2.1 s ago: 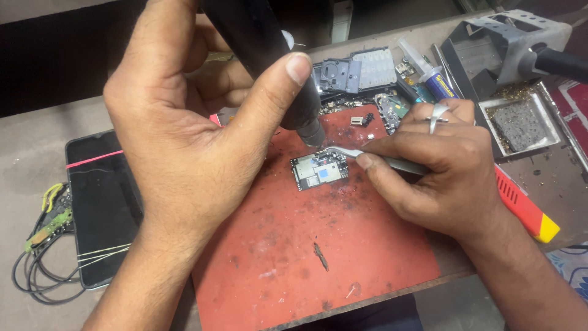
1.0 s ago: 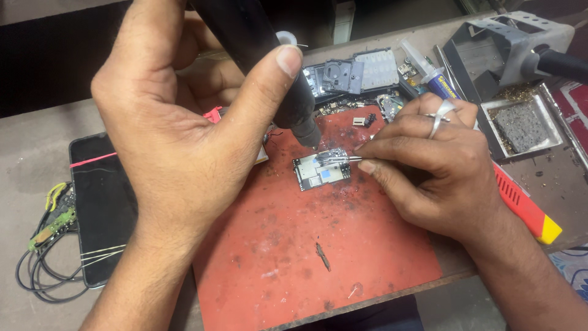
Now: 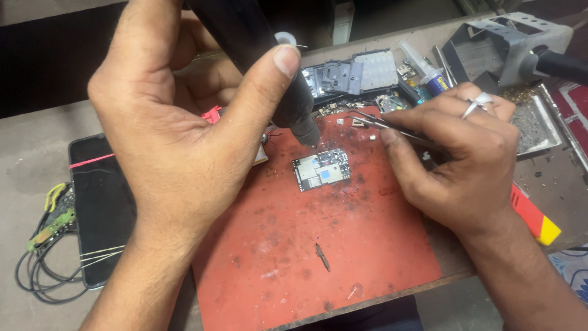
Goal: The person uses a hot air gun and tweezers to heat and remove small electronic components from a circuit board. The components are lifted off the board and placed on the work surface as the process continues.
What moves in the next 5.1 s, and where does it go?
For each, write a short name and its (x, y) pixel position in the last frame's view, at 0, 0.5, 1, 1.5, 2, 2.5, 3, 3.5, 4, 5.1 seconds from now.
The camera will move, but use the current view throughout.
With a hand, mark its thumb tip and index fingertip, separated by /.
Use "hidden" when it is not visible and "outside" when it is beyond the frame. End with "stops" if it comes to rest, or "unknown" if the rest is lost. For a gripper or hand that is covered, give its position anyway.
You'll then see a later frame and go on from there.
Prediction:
black hot air gun: (265, 60) (263, 58) (264, 58) (267, 59) (272, 60) (276, 62) (277, 61) stops
curved metal tweezers: (400, 131) (383, 164) (384, 168) (395, 147) (405, 134) (379, 161) (379, 165) (382, 173) stops
left hand: (281, 44)/outside (280, 43)/outside (281, 42)/outside (285, 40)/outside (287, 54)/outside (295, 65)/outside (298, 64)/outside (301, 60)/outside (302, 68)/outside (308, 62)/outside
right hand: (390, 131)/(392, 124) (372, 168)/(369, 161) (370, 171)/(371, 167) (388, 142)/(388, 142) (393, 131)/(395, 127) (374, 169)/(375, 162) (370, 172)/(373, 167) (366, 178)/(371, 172) stops

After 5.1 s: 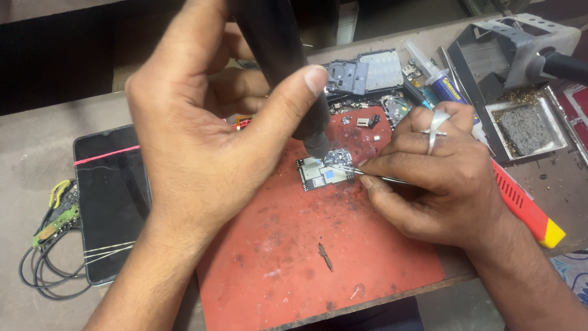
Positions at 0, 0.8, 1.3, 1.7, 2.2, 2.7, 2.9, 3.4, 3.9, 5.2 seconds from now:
black hot air gun: (285, 66) (278, 64) (277, 64) (276, 64) (276, 64) (276, 65) (279, 66) (279, 64) (279, 63) (261, 60)
curved metal tweezers: (381, 177) (381, 162) (391, 149) (404, 136) (393, 146) (406, 130) (406, 130) (397, 131) (402, 127) (373, 165)
left hand: (312, 65)/outside (299, 68)/outside (299, 64)/outside (304, 57)/outside (296, 66)/outside (300, 62)/outside (307, 61)/outside (303, 63)/outside (305, 65)/outside (272, 56)/outside
right hand: (368, 178)/(371, 175) (375, 166)/(377, 160) (384, 145)/(383, 139) (390, 135)/(393, 130) (382, 142)/(385, 137) (397, 126)/(400, 123) (391, 126)/(398, 119) (386, 130)/(383, 123) (395, 123)/(399, 122) (374, 168)/(351, 173)

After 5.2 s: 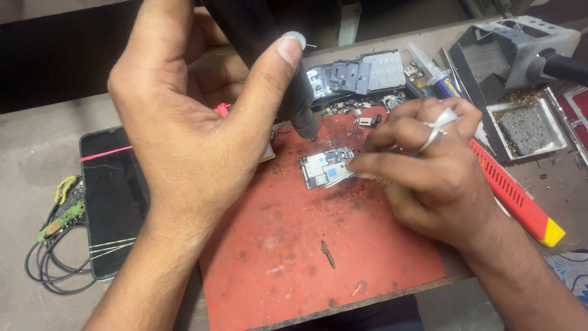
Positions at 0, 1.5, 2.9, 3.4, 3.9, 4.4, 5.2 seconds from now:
black hot air gun: (266, 55) (278, 70) (302, 62) (311, 68) (307, 65) (263, 45) (259, 41)
curved metal tweezers: (377, 162) (396, 138) (398, 127) (397, 127) (400, 127) (432, 122) (414, 131)
small circuit board with silver shields: (328, 168) (334, 157) stops
left hand: (277, 52)/outside (291, 77)/outside (330, 79)/outside (336, 86)/outside (334, 83)/outside (289, 55)/outside (287, 46)/outside
right hand: (378, 166)/(355, 170) (414, 142)/(388, 139) (404, 125)/(396, 121) (403, 125)/(397, 122) (402, 127)/(394, 123) (423, 122)/(423, 121) (414, 115)/(424, 105)

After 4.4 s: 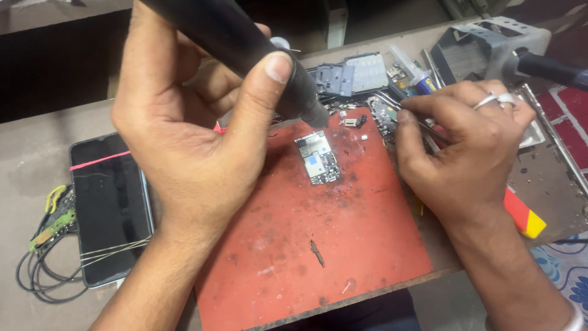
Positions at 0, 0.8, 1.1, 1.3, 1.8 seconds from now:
black hot air gun: (246, 51) (243, 47) (232, 39) (230, 39) (218, 33)
curved metal tweezers: (418, 122) (401, 132) (404, 138) stops
left hand: (272, 60)/outside (270, 51)/outside (259, 60)/outside (261, 65)/outside (250, 59)/outside
right hand: (409, 122)/(409, 121) (400, 116)/(409, 105) (479, 102)/(496, 102) (546, 101)/(546, 107) (527, 71)/(549, 50)

